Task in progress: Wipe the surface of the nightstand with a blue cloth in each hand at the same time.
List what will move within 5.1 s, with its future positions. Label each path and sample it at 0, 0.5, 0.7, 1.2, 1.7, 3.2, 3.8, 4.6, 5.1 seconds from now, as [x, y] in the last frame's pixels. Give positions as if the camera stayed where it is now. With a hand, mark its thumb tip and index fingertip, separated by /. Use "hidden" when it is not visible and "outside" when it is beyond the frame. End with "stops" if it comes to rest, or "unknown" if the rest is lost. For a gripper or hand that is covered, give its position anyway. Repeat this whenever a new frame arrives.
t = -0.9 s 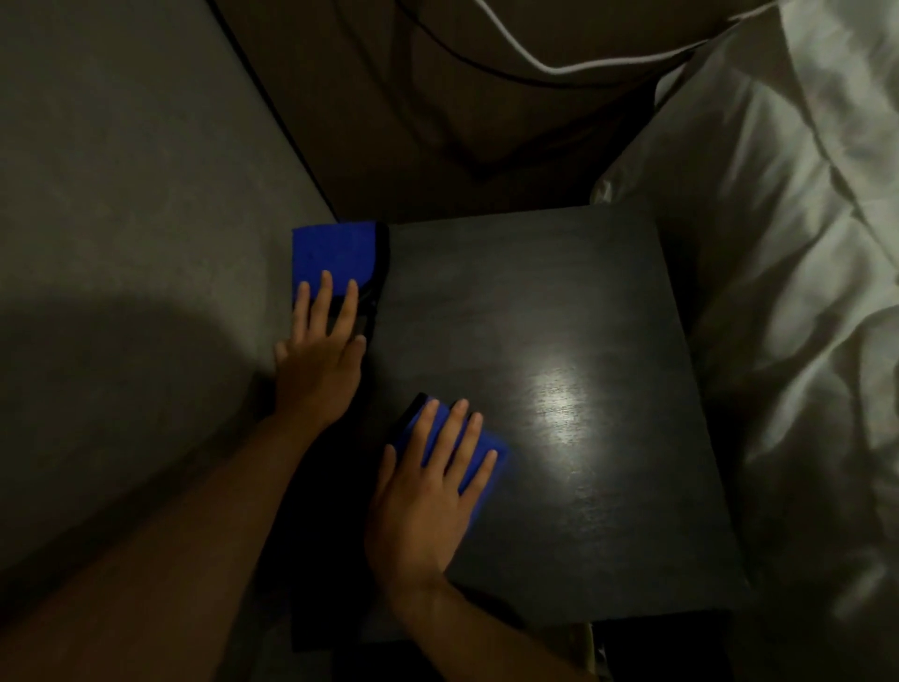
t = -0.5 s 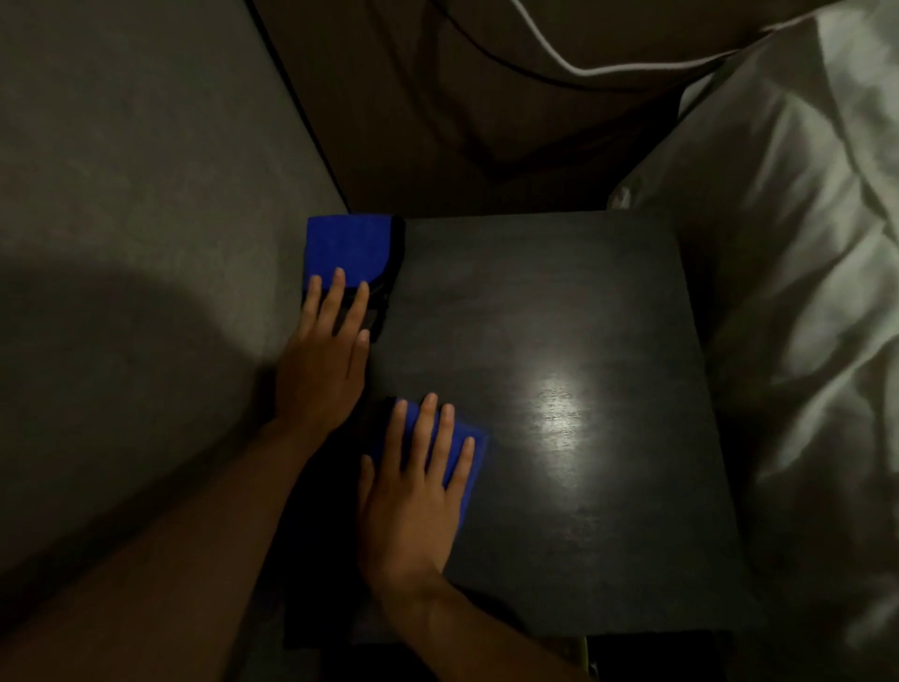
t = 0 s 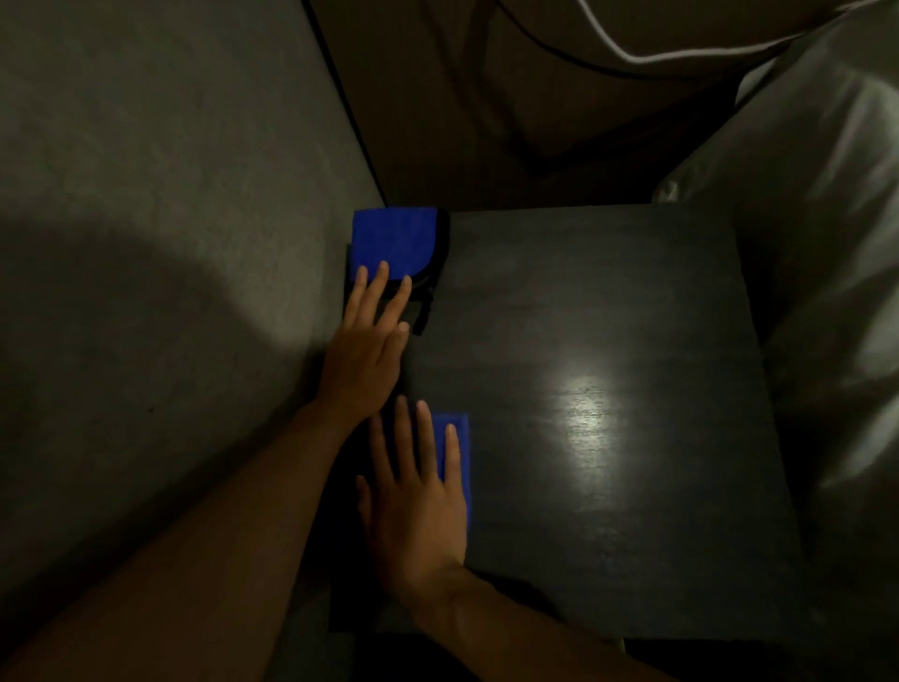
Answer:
blue cloth with black trim: [419, 468] [393, 488] [403, 504] [440, 524] [508, 529] [735, 559] [622, 553] [454, 545] [398, 551]
left hand: [399, 319]/[402, 276] [415, 327]/[404, 278] stops
right hand: [365, 475]/[379, 416] [352, 538]/[336, 478] [379, 557]/[349, 502] [428, 574]/[388, 523] [496, 581]/[450, 531] [694, 555]/[690, 493] [578, 543]/[615, 491] [404, 556]/[411, 488] [346, 610]/[329, 536]

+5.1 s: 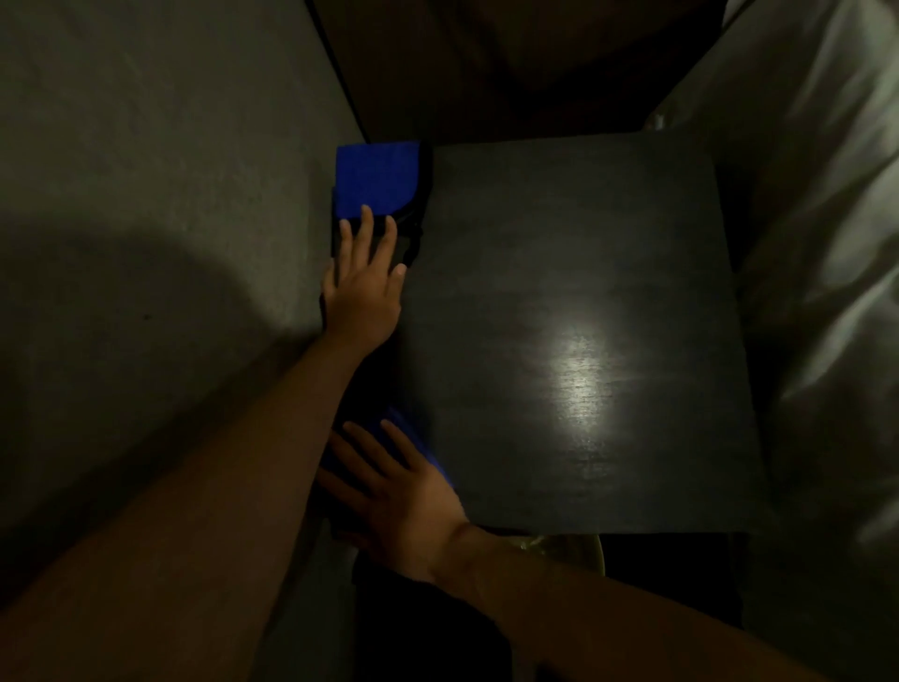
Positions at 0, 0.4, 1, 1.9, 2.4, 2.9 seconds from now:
blue cloth with black trim: [392, 471] [419, 444] [541, 223] [477, 167] stops
left hand: [401, 262]/[387, 216] [398, 265]/[386, 219] [394, 238]/[386, 226] [414, 177]/[407, 134] [419, 174]/[409, 132] [420, 174]/[404, 138]
right hand: [345, 521]/[327, 459] [416, 489]/[372, 447] [506, 246]/[503, 195] [449, 181]/[447, 131] [440, 181]/[448, 134] [438, 190]/[444, 140]

